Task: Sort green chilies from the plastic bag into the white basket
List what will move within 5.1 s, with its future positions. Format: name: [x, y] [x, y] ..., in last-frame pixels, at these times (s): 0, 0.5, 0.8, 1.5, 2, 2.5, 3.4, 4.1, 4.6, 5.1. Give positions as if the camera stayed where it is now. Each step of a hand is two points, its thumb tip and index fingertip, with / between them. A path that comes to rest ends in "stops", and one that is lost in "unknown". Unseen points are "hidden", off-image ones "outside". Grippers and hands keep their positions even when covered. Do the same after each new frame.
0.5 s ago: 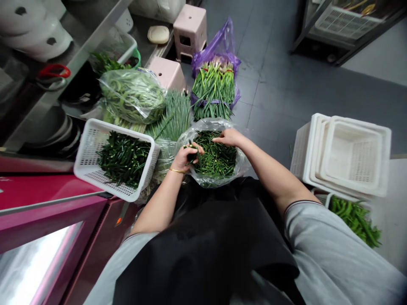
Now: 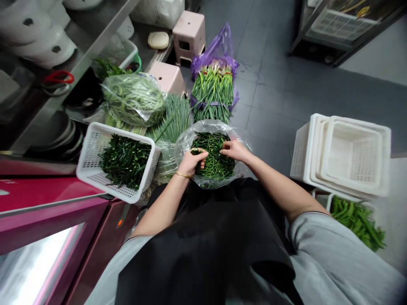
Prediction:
handful of green chilies: [197, 155] [186, 144] [191, 147] [203, 159] [201, 145] [187, 141] [199, 154] [206, 140] [189, 144] [205, 151]
left hand: [209, 153]/[205, 153] [198, 144]/[196, 145] [200, 149]/[196, 149] [207, 165]/[207, 160] [213, 146]/[208, 144] [199, 143]/[195, 142] [210, 152]/[206, 151] [217, 146]/[210, 145] [197, 149]/[196, 138] [211, 152]/[207, 145]
right hand: [220, 153]/[222, 153] [224, 147]/[223, 145] [208, 155]/[206, 153] [217, 160]/[218, 159] [215, 143]/[218, 146] [215, 169]/[219, 171] [218, 136]/[220, 147] [213, 136]/[213, 139] [218, 144]/[224, 144] [216, 160]/[220, 166]

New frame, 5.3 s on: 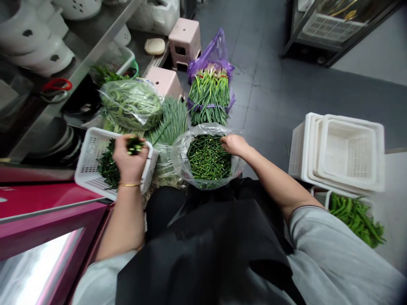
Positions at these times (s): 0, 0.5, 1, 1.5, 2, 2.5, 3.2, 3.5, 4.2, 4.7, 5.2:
clear plastic bag of green chilies: [209, 156] [209, 156] [209, 156] [209, 156] [209, 157] [210, 159] [200, 155] [210, 162] [210, 160] [215, 161] [217, 160]
left hand: [151, 148]/[142, 138] [194, 164]/[194, 151] [206, 168]/[205, 167] [216, 159]/[215, 163] [206, 178]/[203, 180] [187, 187]/[186, 188] [184, 180]/[184, 179] [201, 196]/[199, 196] [212, 170]/[213, 172] [209, 146]/[208, 144] [207, 134]/[205, 135]
right hand: [221, 146]/[221, 146] [218, 151]/[218, 148] [215, 159]/[218, 159] [211, 149]/[214, 156] [218, 166]/[219, 160] [230, 180]/[231, 180] [239, 158]/[238, 159] [252, 167]/[250, 169] [255, 189]/[253, 190] [268, 183]/[266, 181] [232, 146]/[227, 145]

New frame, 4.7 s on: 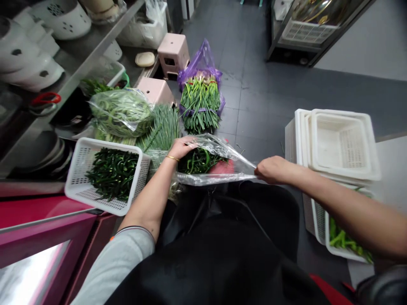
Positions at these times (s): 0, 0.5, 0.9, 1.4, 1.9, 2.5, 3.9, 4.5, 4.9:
handful of green chilies: hidden hidden [175, 143] [199, 170] [177, 154] [196, 151] [201, 196] [199, 168] [183, 174]
left hand: [199, 146]/[198, 145] [195, 134]/[193, 135] [185, 141]/[188, 143] [209, 167]/[210, 169] [180, 142]/[179, 149] [208, 152]/[203, 150] [203, 197]/[202, 198] [203, 168]/[200, 172] [196, 176]/[190, 182]
right hand: [259, 178]/[258, 176] [221, 144]/[217, 144] [212, 155]/[216, 159] [204, 163]/[211, 168] [193, 149]/[193, 145] [202, 145]/[203, 146] [214, 167]/[216, 169] [206, 165]/[207, 168] [205, 175]/[212, 180]

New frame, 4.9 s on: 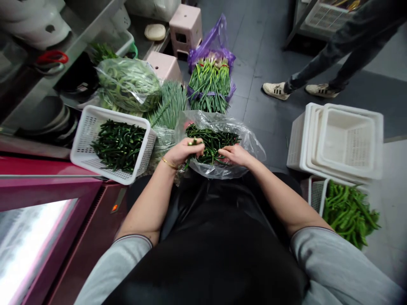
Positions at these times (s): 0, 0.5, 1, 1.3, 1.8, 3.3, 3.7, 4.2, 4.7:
handful of green chilies: [194, 143] [213, 150] [194, 128] [207, 133] [202, 133] [203, 138] [208, 144] [182, 116] [217, 147]
left hand: [207, 146]/[200, 153] [211, 150]/[219, 149] [203, 130]/[203, 128] [207, 135]/[210, 135] [212, 135]/[209, 134] [212, 145]/[210, 143] [219, 146]/[215, 146] [194, 123]/[191, 123] [222, 156]/[220, 153]
right hand: [213, 152]/[218, 159] [216, 148]/[222, 157] [209, 134]/[212, 134] [212, 131]/[216, 137] [214, 153]/[223, 154] [219, 156]/[224, 153] [217, 153]/[220, 155] [219, 140]/[222, 139] [221, 144]/[222, 147]

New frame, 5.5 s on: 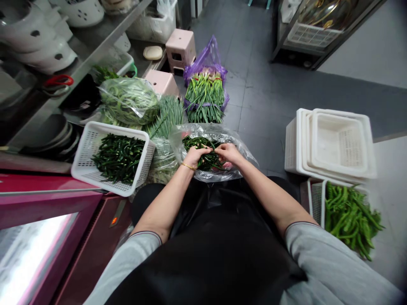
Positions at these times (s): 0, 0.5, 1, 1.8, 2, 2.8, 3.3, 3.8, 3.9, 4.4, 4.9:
handful of green chilies: [203, 151] [196, 156] hidden hidden hidden hidden hidden hidden hidden hidden hidden
handful of green chilies: hidden hidden hidden hidden hidden hidden [200, 142] [205, 150] [204, 144] [198, 148] [203, 143]
left hand: [212, 151]/[209, 150] [210, 161]/[206, 157] unknown
right hand: [215, 151]/[214, 154] [207, 162]/[207, 162] [219, 146]/[217, 144] [213, 148]/[216, 147] [204, 151]/[209, 149] [209, 144]/[217, 156] [212, 154]/[214, 149] [212, 149]/[213, 148] [213, 151]/[216, 152] [221, 156]/[222, 154] [216, 146]/[220, 148]

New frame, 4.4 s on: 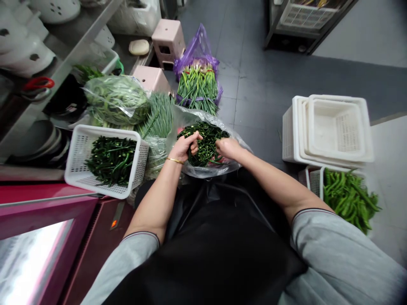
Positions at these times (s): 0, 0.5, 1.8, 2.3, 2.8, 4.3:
handful of green chilies: [191, 144] [196, 139] [183, 134] [178, 137] [183, 134] [189, 139]
left hand: [200, 133]/[200, 138] [210, 140]/[205, 141] [190, 126]/[188, 133] [189, 137]/[188, 135] [195, 129]/[189, 132] [200, 128]/[200, 133]
right hand: [216, 151]/[218, 149] [211, 140]/[215, 142] [208, 157]/[210, 156] [206, 145]/[206, 145] [196, 140]/[198, 149] [205, 143]/[207, 154]

